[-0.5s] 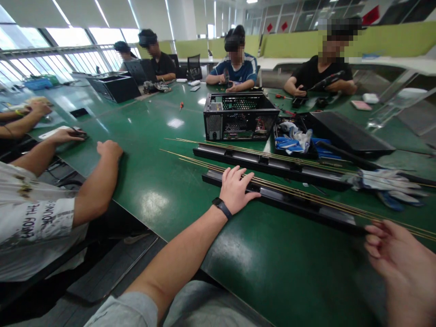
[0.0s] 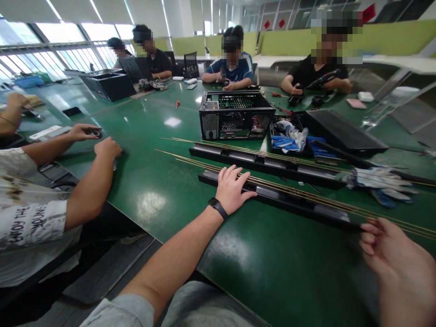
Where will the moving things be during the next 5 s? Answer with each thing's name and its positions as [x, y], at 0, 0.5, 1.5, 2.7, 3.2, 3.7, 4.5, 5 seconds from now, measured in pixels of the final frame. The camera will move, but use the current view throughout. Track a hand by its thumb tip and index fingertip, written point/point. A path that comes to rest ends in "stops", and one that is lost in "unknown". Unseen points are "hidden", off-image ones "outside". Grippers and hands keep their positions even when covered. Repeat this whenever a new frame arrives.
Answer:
right hand: [368, 220]/[372, 222] [371, 222]/[373, 223] [355, 211]/[360, 221] [344, 208]/[346, 215] [339, 204]/[342, 211] [348, 207]/[353, 214] [377, 219]/[382, 221] [376, 219]/[378, 221]

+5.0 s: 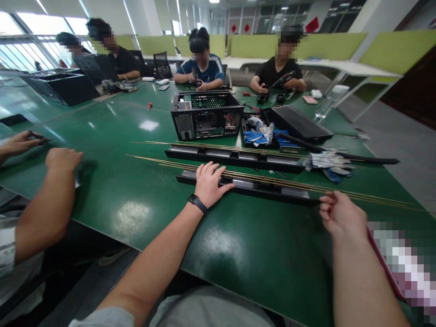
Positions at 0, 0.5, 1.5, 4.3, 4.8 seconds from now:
right hand: [328, 192]/[329, 194] [329, 194]/[329, 194] [343, 199]/[340, 197] unknown

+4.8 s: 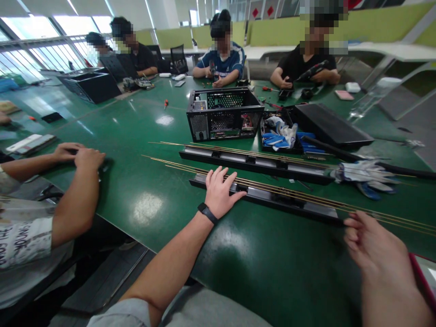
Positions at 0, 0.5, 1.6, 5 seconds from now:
right hand: [351, 212]/[354, 215] [333, 203]/[334, 211] [312, 197]/[317, 207] unknown

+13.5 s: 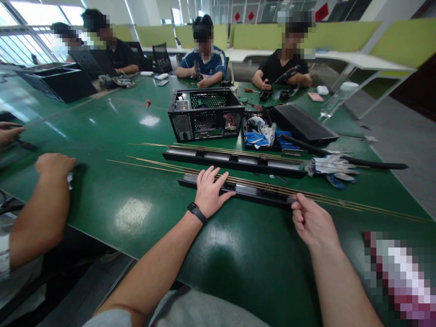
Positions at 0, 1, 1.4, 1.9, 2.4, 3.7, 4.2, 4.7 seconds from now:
right hand: [293, 187]/[298, 197] [296, 191]/[304, 200] [297, 190]/[304, 200] [297, 191]/[304, 201] [305, 195]/[309, 201] unknown

